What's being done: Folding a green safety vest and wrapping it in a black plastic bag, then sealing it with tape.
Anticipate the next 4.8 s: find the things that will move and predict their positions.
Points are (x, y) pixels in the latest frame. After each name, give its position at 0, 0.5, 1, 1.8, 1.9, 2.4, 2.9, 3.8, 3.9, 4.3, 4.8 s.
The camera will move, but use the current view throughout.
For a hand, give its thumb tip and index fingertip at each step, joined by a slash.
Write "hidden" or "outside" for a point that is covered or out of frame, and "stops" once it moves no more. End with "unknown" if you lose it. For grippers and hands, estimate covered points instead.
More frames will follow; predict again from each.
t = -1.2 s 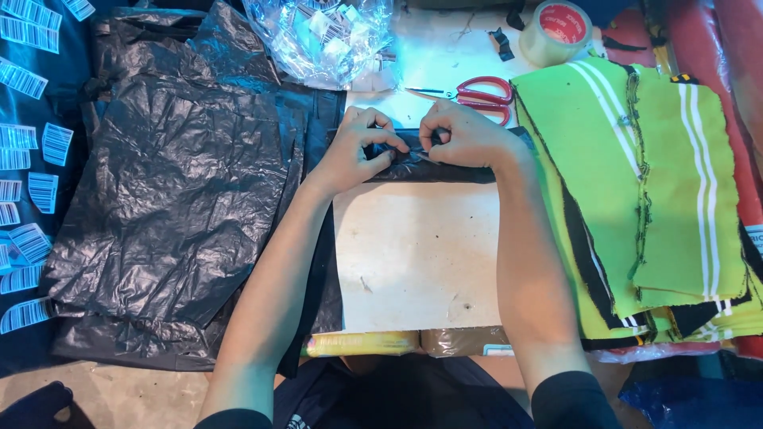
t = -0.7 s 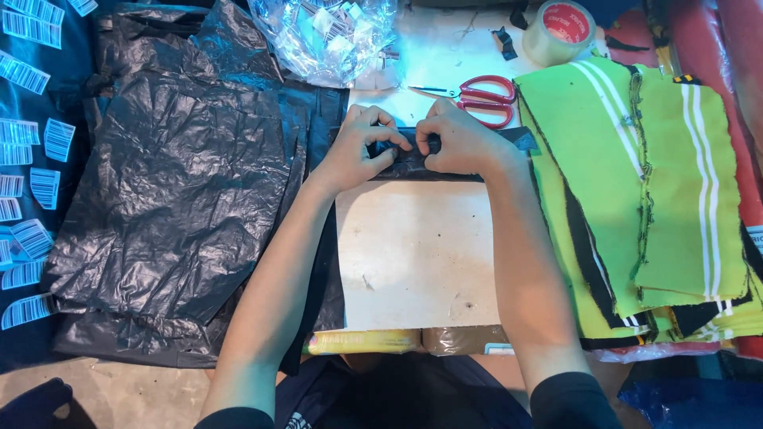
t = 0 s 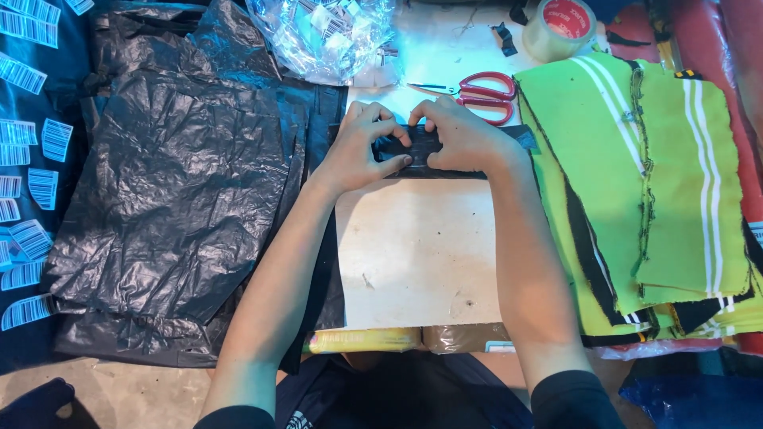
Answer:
left hand: (410, 158)/(406, 145) (408, 160)/(406, 142) (403, 153)/(402, 144) (401, 152)/(401, 149) (403, 150)/(403, 150) (408, 165)/(406, 151) (406, 165)/(404, 150) (407, 158)/(404, 148) (406, 159)/(403, 147) (406, 160)/(401, 148) (408, 157)/(424, 116)
right hand: (434, 158)/(411, 123) (417, 158)/(411, 122) (412, 149)/(409, 122) (416, 163)/(412, 123) (420, 169)/(413, 123) (432, 173)/(414, 122) (441, 152)/(420, 127) (429, 147)/(423, 126) (439, 146)/(429, 129) (439, 156)/(430, 134) (512, 48)/(511, 45)

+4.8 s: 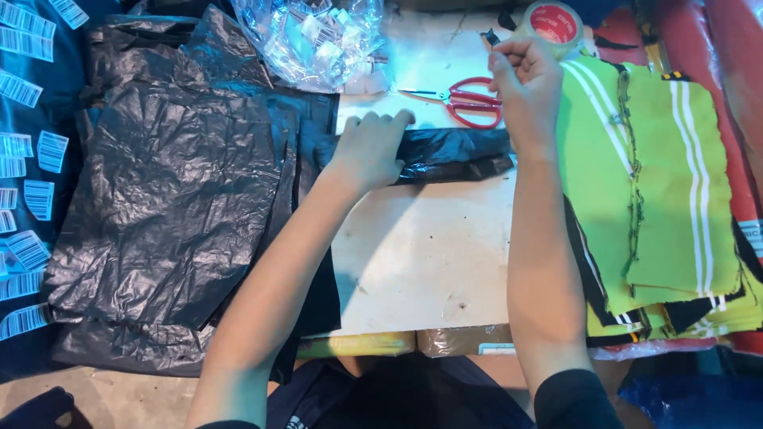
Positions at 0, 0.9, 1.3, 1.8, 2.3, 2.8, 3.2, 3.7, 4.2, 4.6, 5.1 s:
black plastic-wrapped bundle: (417, 155) (381, 104) (392, 83) (397, 93) (405, 97) (409, 106) (405, 107) (397, 116) (405, 115) (403, 118) (406, 126)
red-handled scissors: (460, 101) (460, 101) (460, 101) (460, 101) (460, 101) (460, 101) (460, 101) (460, 101) (459, 132) (496, 75) (442, 54)
left hand: (398, 162)/(412, 122) (415, 109)/(382, 102) (363, 105)/(365, 101) (348, 103)/(327, 109) (358, 108)/(320, 96) (379, 136)/(351, 74) (380, 130)/(357, 77) (335, 100)/(303, 88) (405, 129)/(403, 104) (409, 133)/(410, 110) (422, 137)/(411, 105)
right hand: (495, 54)/(494, 51) (420, 156)/(416, 130) (455, 80)/(441, 64) (453, 87)/(460, 79) (466, 81)/(493, 68) (441, 91)/(463, 59) (431, 99)/(451, 61) (512, 80)/(504, 72) (481, 120)/(480, 109) (515, 82)/(525, 88) (472, 54)/(479, 54)

